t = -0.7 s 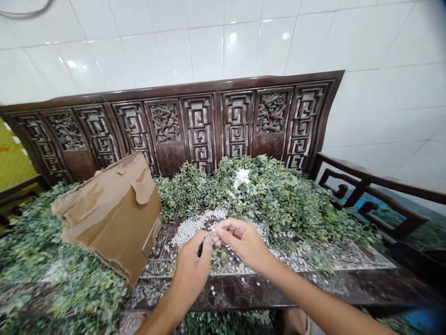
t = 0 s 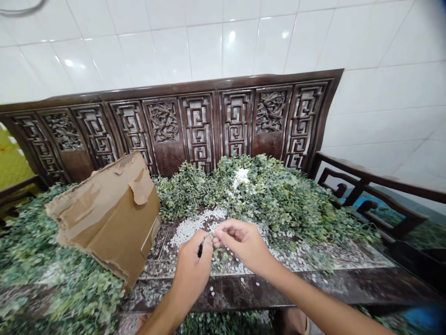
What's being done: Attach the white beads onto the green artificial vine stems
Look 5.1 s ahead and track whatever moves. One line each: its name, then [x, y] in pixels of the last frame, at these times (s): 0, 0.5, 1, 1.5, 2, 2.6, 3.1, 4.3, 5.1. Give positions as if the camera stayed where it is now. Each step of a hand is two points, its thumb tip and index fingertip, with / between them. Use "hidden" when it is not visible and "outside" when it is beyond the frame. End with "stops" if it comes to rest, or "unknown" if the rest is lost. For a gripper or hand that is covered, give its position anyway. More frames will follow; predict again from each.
green artificial vine sprig: [215, 248] [215, 249] [215, 249] [215, 251] [215, 249] [208, 242] stops
left hand: [209, 236]/[207, 253] [210, 238]/[207, 254] [209, 238]/[206, 255] [211, 240]/[209, 256] [211, 235]/[210, 252] [216, 236]/[215, 240] [215, 236]/[212, 247] stops

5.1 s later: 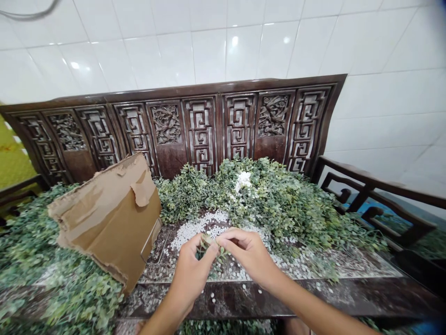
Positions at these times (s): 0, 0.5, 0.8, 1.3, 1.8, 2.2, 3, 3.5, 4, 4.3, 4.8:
green artificial vine sprig: [209, 249] [205, 242] [206, 242] [204, 239] [204, 243] [206, 245] [202, 247] [202, 247] [203, 251] [205, 253] [236, 302]
left hand: [217, 240]/[214, 251] [215, 232]/[208, 234] [219, 239]/[214, 239] [215, 238]/[214, 242] [217, 238]/[218, 246] [217, 239]/[218, 251] [214, 244]/[217, 253] [216, 244]/[217, 253] [217, 246]/[213, 256] [219, 247]/[213, 258] [245, 315]/[249, 307]
right hand: [219, 240]/[215, 245] [220, 271]/[216, 266] [225, 268]/[214, 263] [220, 235]/[218, 237] [221, 238]/[219, 241] [221, 239]/[221, 242] [219, 241]/[217, 248] [220, 242]/[216, 249] [221, 247]/[213, 250] [224, 248]/[216, 253] [270, 240]/[266, 235]

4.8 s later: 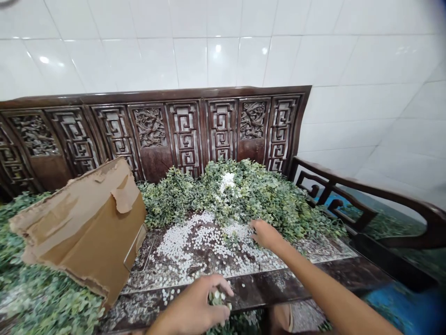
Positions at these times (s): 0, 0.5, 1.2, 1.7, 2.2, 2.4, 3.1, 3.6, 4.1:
green artificial vine sprig: hidden [230, 238] [234, 227] [221, 233] [207, 257] [197, 252] [201, 234] [199, 257] [211, 266]
right hand: [252, 236]/[248, 232] [233, 247]/[238, 245] [238, 229]/[239, 233] [226, 239]/[227, 243] [214, 255]/[210, 254] [203, 243]/[198, 239] [208, 227]/[208, 230] [208, 245]/[209, 247] [219, 250]/[209, 246]

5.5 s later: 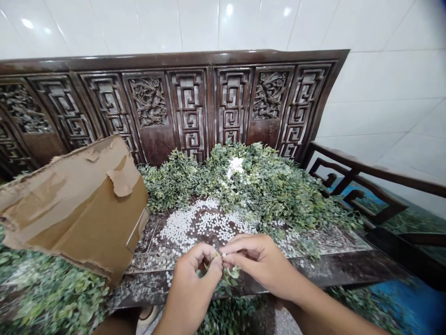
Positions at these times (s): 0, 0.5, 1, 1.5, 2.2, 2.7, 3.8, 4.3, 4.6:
green artificial vine sprig: [224, 273] [225, 276] [228, 276] [227, 279] [218, 275] [212, 260] [216, 263] [214, 264] [213, 266]
left hand: [221, 256]/[220, 269] [223, 253]/[223, 271] [224, 252]/[224, 273] [223, 253]/[222, 278] [216, 250]/[215, 265] [213, 239]/[207, 241] [215, 245]/[217, 253] stops
right hand: [226, 258]/[217, 256] [226, 255]/[219, 261] [227, 256]/[220, 265] [225, 258]/[220, 268] [225, 249]/[218, 253] unknown

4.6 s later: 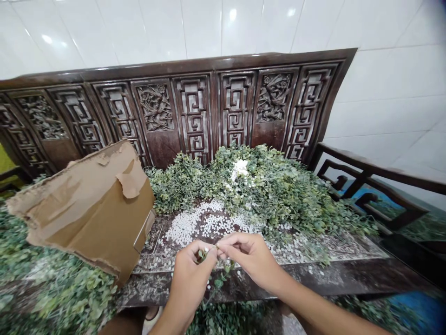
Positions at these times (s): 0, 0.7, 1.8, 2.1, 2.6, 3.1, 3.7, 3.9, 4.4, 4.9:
left hand: [217, 247]/[220, 256] [221, 250]/[224, 257] [219, 242]/[211, 252] [209, 239]/[210, 245] [218, 247]/[208, 248] [221, 250]/[220, 246] [222, 249]/[222, 254] [222, 249]/[221, 253] [222, 251]/[220, 257] [221, 249]/[219, 260]
right hand: [220, 247]/[218, 253] [221, 250]/[219, 258] [247, 258]/[241, 257] [238, 245]/[237, 249] [222, 254]/[221, 253] [226, 244]/[221, 245] [224, 244]/[222, 251] [224, 243]/[222, 249] [224, 247]/[221, 253] [226, 249]/[221, 257]

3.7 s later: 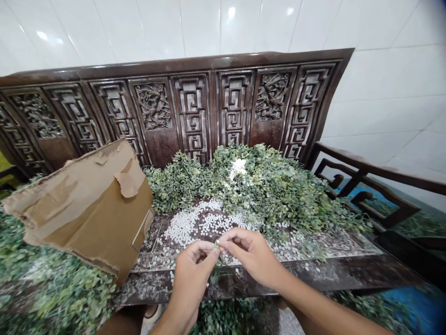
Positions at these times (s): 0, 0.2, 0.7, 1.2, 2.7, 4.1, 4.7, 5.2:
green artificial vine sprig: [215, 262] [215, 262] [214, 263] [218, 273] [217, 274] hidden hidden hidden
green artificial vine sprig: hidden hidden hidden hidden hidden hidden [267, 229] [254, 226]
left hand: [220, 247]/[220, 252] [220, 247]/[219, 251] [220, 249]/[218, 255] [219, 247]/[218, 258] [218, 247]/[219, 250] [224, 260]/[218, 235] [209, 266]/[205, 250] [215, 258]/[216, 236]
right hand: [222, 242]/[220, 249] [222, 241]/[221, 247] [222, 245]/[220, 251] [224, 247]/[219, 255] [224, 248]/[217, 245] [250, 295]/[245, 296] [271, 237]/[268, 225] [261, 220]/[263, 228]

